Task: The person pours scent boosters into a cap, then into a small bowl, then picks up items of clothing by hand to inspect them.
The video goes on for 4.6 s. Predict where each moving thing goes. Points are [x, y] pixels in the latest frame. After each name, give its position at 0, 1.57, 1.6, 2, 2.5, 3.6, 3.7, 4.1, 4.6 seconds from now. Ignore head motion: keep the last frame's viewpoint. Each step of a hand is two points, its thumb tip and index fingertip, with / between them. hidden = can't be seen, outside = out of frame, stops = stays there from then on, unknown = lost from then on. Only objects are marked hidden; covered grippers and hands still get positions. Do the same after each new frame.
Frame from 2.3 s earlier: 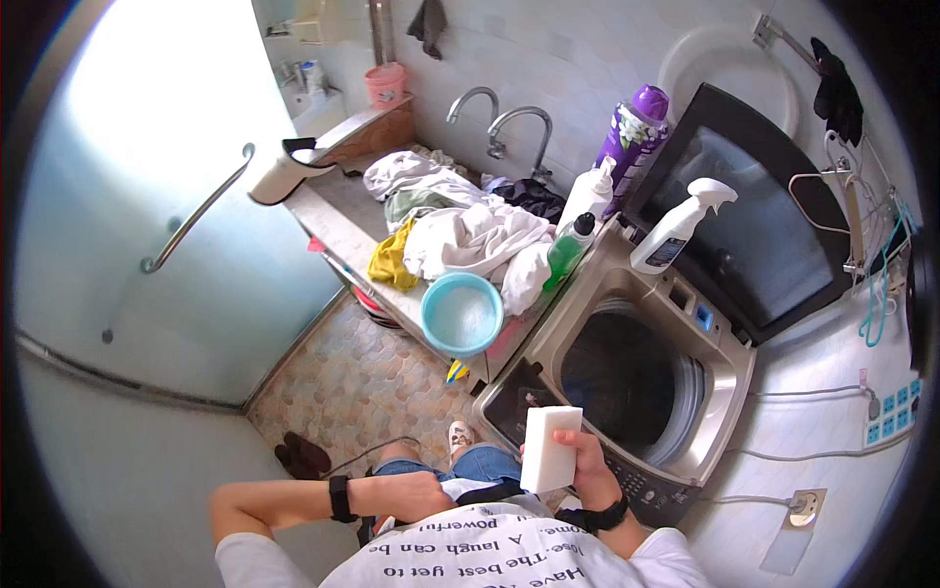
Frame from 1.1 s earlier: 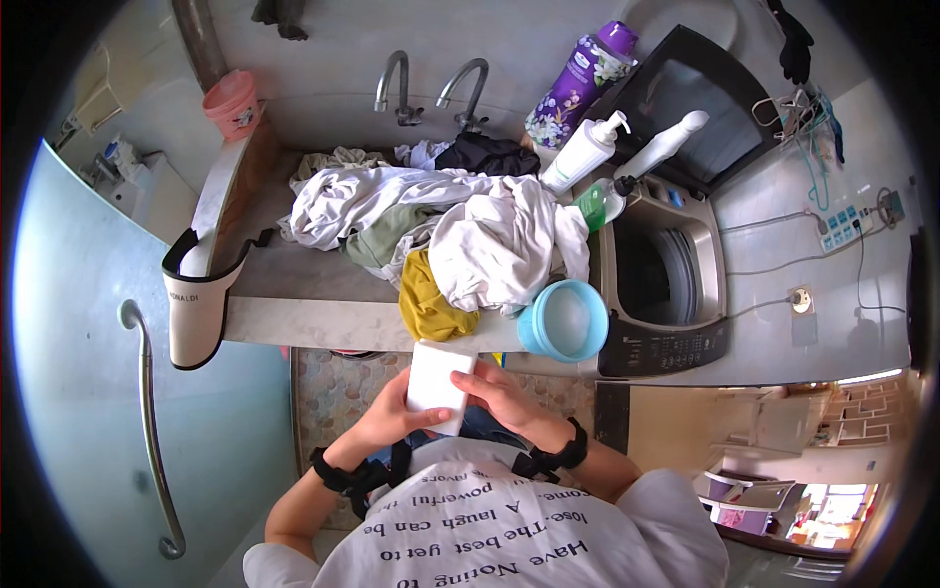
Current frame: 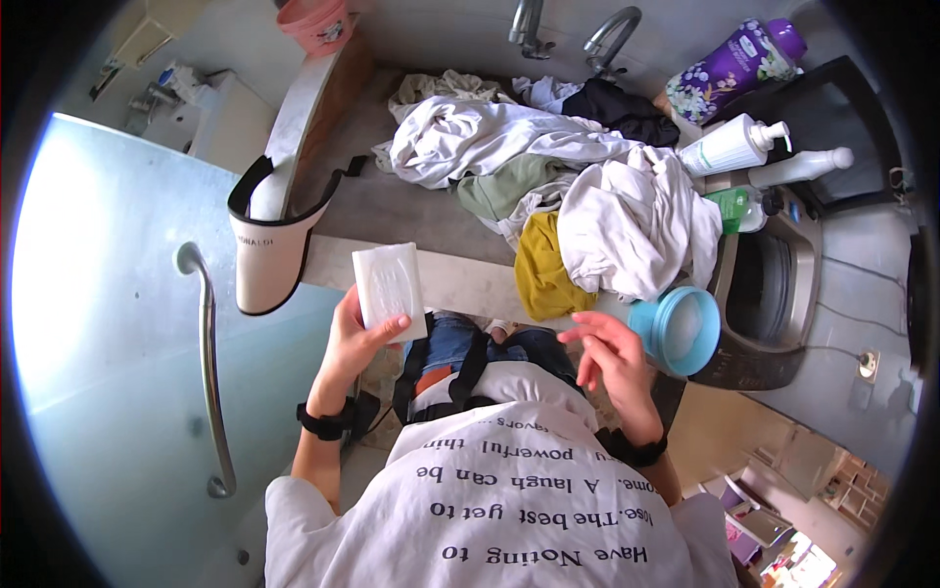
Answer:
white rectangular box: [389, 291] [714, 290] [712, 289] [693, 274] [714, 294] [715, 295] [717, 287] [701, 325] [576, 309]
crumpled white garment: [637, 225] [638, 222] [637, 221] [599, 214] [599, 207] [600, 207] [605, 207] [589, 195] [588, 197]
left hand: [411, 317]/[394, 287] [609, 285]/[688, 250] [617, 279]/[695, 248] [587, 209]/[606, 219] [572, 221]/[601, 222] [547, 236]/[559, 226] [569, 259]/[587, 234] [540, 247]/[599, 241] [552, 244]/[595, 232]
right hand: [594, 337]/[580, 318] [727, 294]/[727, 293] [724, 292]/[724, 293] [710, 276]/[713, 284] [731, 294]/[728, 297] [735, 302]/[736, 288] [738, 293]/[742, 280] [734, 336]/[740, 317] [598, 316]/[618, 304]

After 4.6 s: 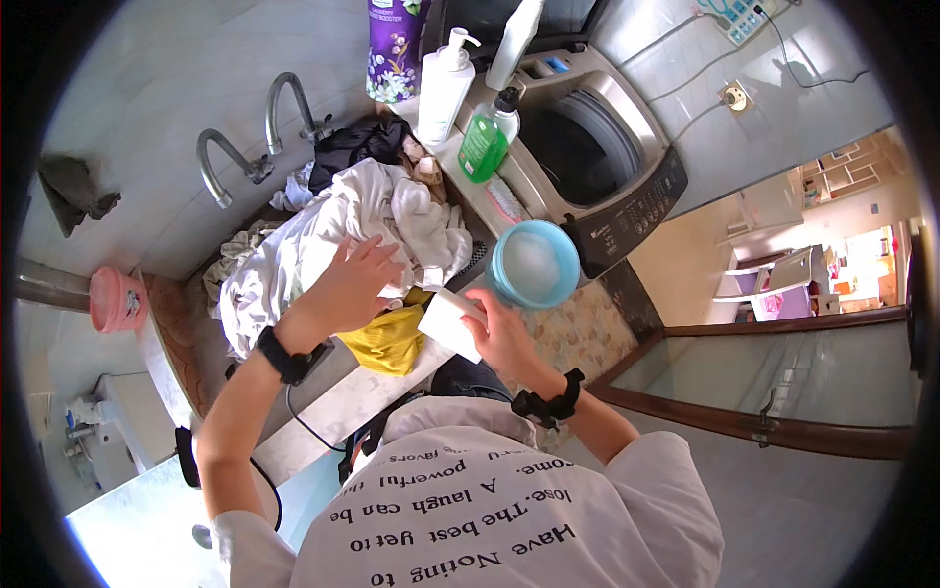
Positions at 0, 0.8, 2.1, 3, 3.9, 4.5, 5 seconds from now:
purple scent booster bottle: [395, 44] [395, 44] [399, 21] [385, 17] outside [457, 419] [436, 414]
purple bottle cap: outside outside outside outside hidden outside [462, 502]
left hand: [382, 309]/[402, 268] [372, 370]/[372, 326] [263, 388]/[254, 350] [241, 371]/[231, 340] [208, 587]/[132, 504] [468, 544]/[482, 507] [384, 510]/[458, 474]
right hand: [465, 320]/[470, 297] [470, 306]/[469, 287] [374, 12]/[449, 19] [365, 16]/[434, 2] outside [468, 480]/[457, 363] [467, 463]/[455, 354]

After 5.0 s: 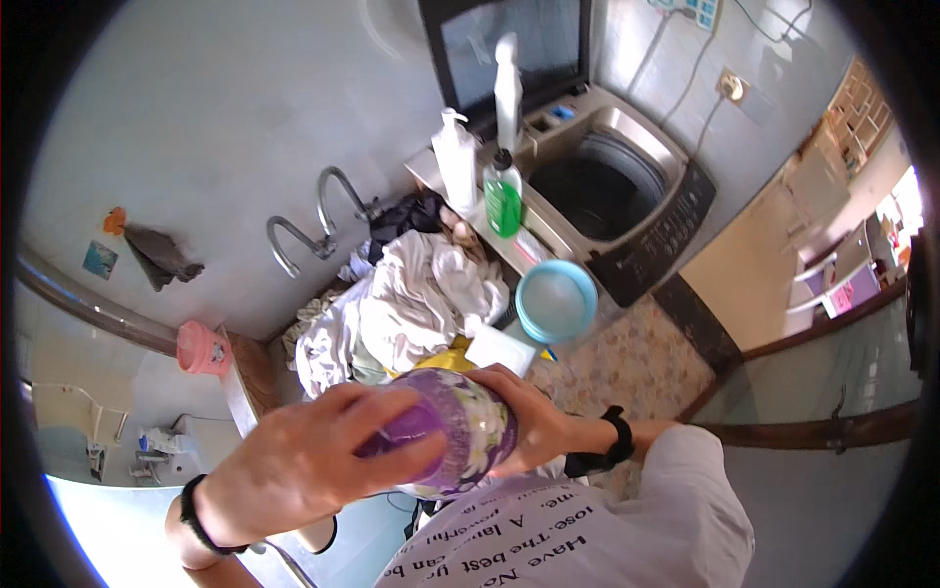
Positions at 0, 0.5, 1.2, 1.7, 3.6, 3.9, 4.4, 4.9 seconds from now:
purple scent booster bottle: [463, 431] [452, 454] [510, 433] [542, 437] [492, 430] [491, 433] [484, 439] [516, 388]
purple bottle cap: [399, 434] [380, 479] [364, 393] [437, 423] [403, 415] [407, 417] [392, 414] [306, 405]
left hand: [381, 475]/[430, 442] [385, 506]/[392, 448] [365, 450]/[366, 350] [452, 450]/[420, 391] [416, 437]/[390, 393] [420, 439]/[394, 393] [407, 444]/[379, 389] [336, 428]/[288, 380]
right hand: [485, 473]/[465, 372] [484, 490]/[453, 396] [539, 480]/[526, 383] [578, 484]/[556, 384] [507, 487]/[504, 397] [511, 491]/[502, 401] [505, 497]/[486, 398] [526, 472]/[506, 339]

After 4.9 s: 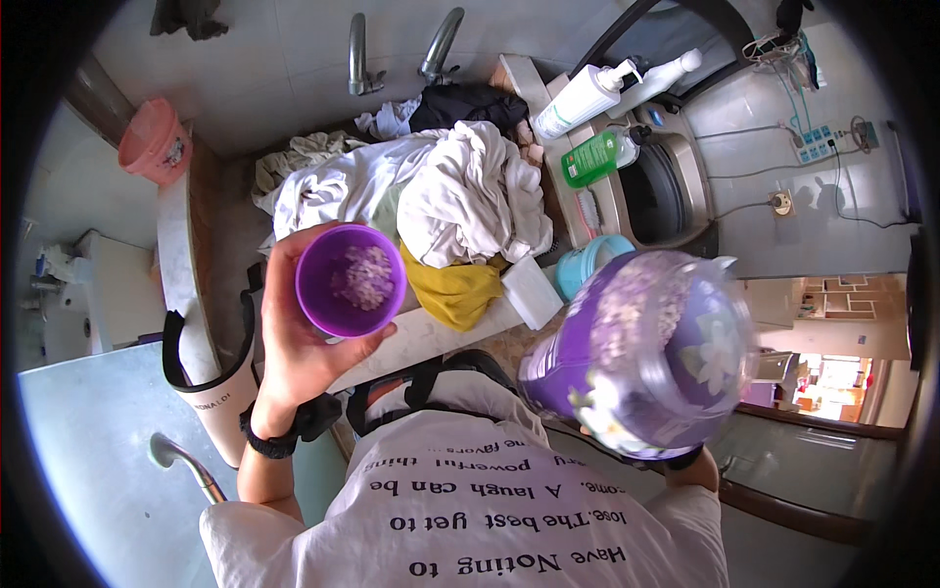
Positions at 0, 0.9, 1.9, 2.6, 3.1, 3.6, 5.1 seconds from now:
purple scent booster bottle: [634, 353] [431, 315] [434, 306] [468, 342] [490, 360] [489, 354] [468, 350]
purple bottle cap: [351, 281] [453, 277] [472, 249] [348, 128] [365, 132] [361, 103] [363, 137]
left hand: [390, 330]/[333, 232] [426, 295]/[519, 183] [439, 284]/[547, 226] [365, 149]/[357, 112] [380, 144]/[356, 120] [380, 107]/[365, 110] [349, 154]/[370, 123]
right hand: [616, 433]/[636, 303] [441, 384]/[470, 260] [448, 380]/[469, 252] [493, 386]/[462, 293] [508, 395]/[495, 302] [496, 388]/[490, 297] [486, 400]/[494, 277]

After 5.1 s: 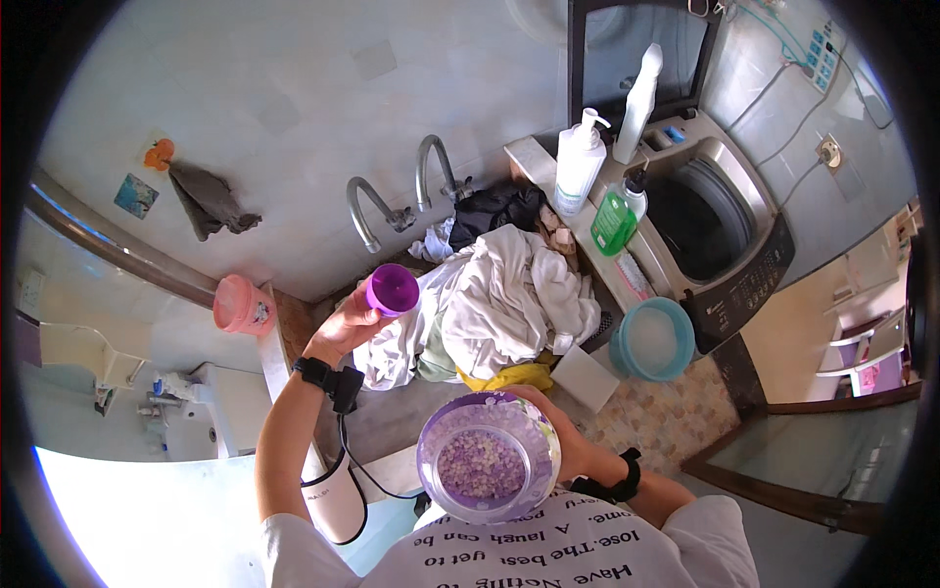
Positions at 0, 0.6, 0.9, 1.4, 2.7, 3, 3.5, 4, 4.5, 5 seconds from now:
purple scent booster bottle: [489, 456] [481, 459] [483, 449] [483, 417] [470, 434] [462, 429] [488, 343] [465, 69] [534, 99] [539, 101]
purple bottle cap: [391, 290] [383, 204] [366, 255] [459, 452] [542, 440] [568, 487] [501, 246] outside [562, 30] [567, 38]
left hand: [379, 310]/[398, 272] [369, 222]/[391, 182] [377, 298]/[373, 216] [453, 488]/[453, 393] [480, 525]/[498, 423] [508, 574]/[515, 492] [373, 545]/[335, 495] [351, 468]/[339, 432] [352, 407]/[348, 383] [367, 393]/[366, 370]
right hand: [515, 495]/[504, 392] [518, 490]/[506, 398] [518, 487]/[505, 387] [497, 475]/[498, 371] [490, 468]/[495, 377] [490, 473]/[490, 377] [466, 432]/[471, 327] [445, 76]/[501, 31] [512, 91]/[572, 77] [518, 96]/[577, 82]

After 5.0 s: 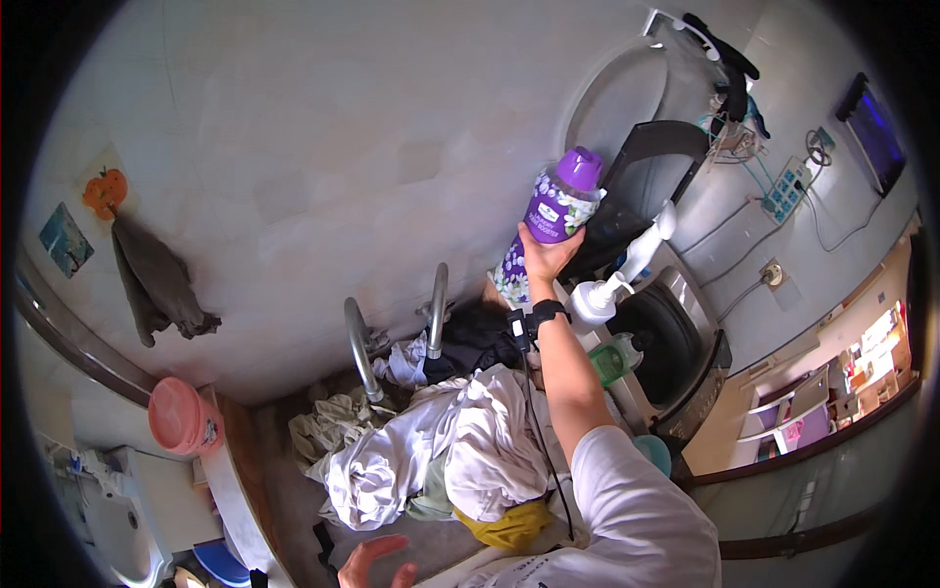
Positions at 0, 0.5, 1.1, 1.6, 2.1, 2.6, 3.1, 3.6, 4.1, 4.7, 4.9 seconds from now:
purple scent booster bottle: [543, 235] [543, 255] stops
light blue tub of white powder: [654, 454] [654, 454] [654, 454] [625, 453] [643, 458] [533, 567] outside outside stops
small clear plastic scoop: hidden hidden hidden hidden hidden hidden hidden hidden [181, 389] [204, 364] [200, 380]
left hand: [409, 567]/[399, 543] [422, 584]/[408, 563] outside outside outside outside outside outside outside stops
right hand: [523, 225]/[584, 223] [543, 212]/[596, 162] [786, 449]/[782, 437] [652, 456]/[651, 466] [673, 454]/[671, 459] [572, 555]/[577, 549] outside/[469, 587] [362, 555]/[376, 547] [182, 392]/[198, 398] [213, 361]/[225, 363] [221, 387]/[229, 381]

